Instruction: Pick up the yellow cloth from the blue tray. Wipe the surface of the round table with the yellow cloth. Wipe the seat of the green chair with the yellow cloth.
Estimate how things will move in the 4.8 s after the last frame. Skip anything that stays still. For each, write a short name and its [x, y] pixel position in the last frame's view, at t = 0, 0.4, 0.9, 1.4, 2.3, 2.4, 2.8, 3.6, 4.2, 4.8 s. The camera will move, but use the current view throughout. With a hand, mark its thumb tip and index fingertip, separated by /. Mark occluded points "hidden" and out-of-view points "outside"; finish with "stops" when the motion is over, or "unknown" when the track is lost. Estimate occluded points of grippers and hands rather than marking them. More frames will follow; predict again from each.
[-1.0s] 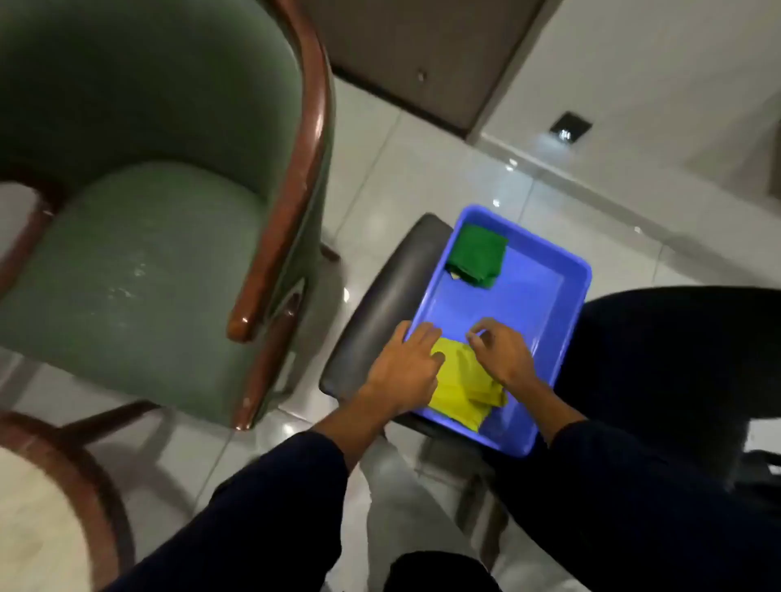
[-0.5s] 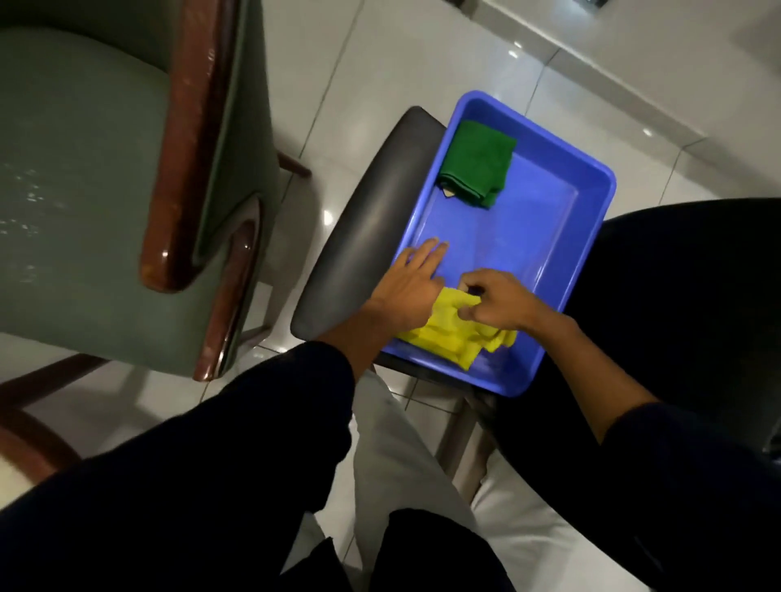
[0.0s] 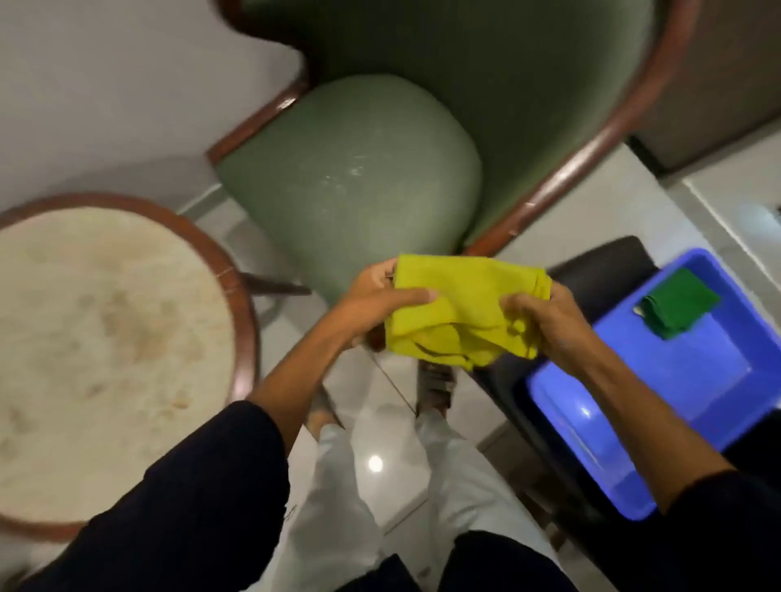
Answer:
yellow cloth: [467, 310] [283, 373] [195, 347] [222, 297] [270, 255] [313, 231] [385, 199] [327, 178] [416, 181] [398, 262]
left hand: [431, 301]/[429, 276] [249, 356]/[245, 320] [183, 355]/[183, 344] [151, 302]/[121, 281] [200, 257]/[189, 236] [234, 231]/[225, 211] [258, 226]/[243, 208] [256, 223]/[243, 209] [251, 225]/[239, 210] [260, 220]/[248, 203]
right hand: [496, 304]/[493, 292] [301, 333]/[309, 327] [227, 322]/[244, 298] [204, 289]/[251, 265] [295, 239]/[290, 240] [349, 211]/[341, 211] [375, 207]/[399, 186] [309, 201]/[311, 172] [395, 185]/[429, 170] [376, 292]/[389, 257]

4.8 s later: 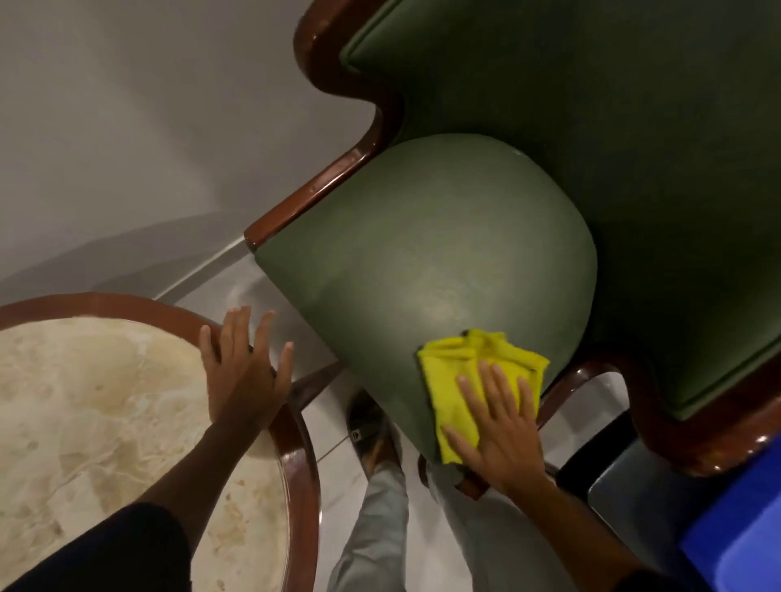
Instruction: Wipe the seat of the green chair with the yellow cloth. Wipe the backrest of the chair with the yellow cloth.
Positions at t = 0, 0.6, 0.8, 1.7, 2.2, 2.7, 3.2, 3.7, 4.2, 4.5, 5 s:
yellow cloth: [481, 388] [526, 183] [535, 191] [669, 202] outside outside outside outside outside outside outside
left hand: [287, 342]/[266, 314] [406, 280]/[384, 229] [413, 255]/[390, 227] [653, 191]/[631, 165] outside outside outside outside outside outside outside
right hand: [447, 423]/[459, 374] [481, 169]/[511, 149] [487, 204]/[497, 167] [680, 206]/[723, 195] outside outside outside outside outside outside outside

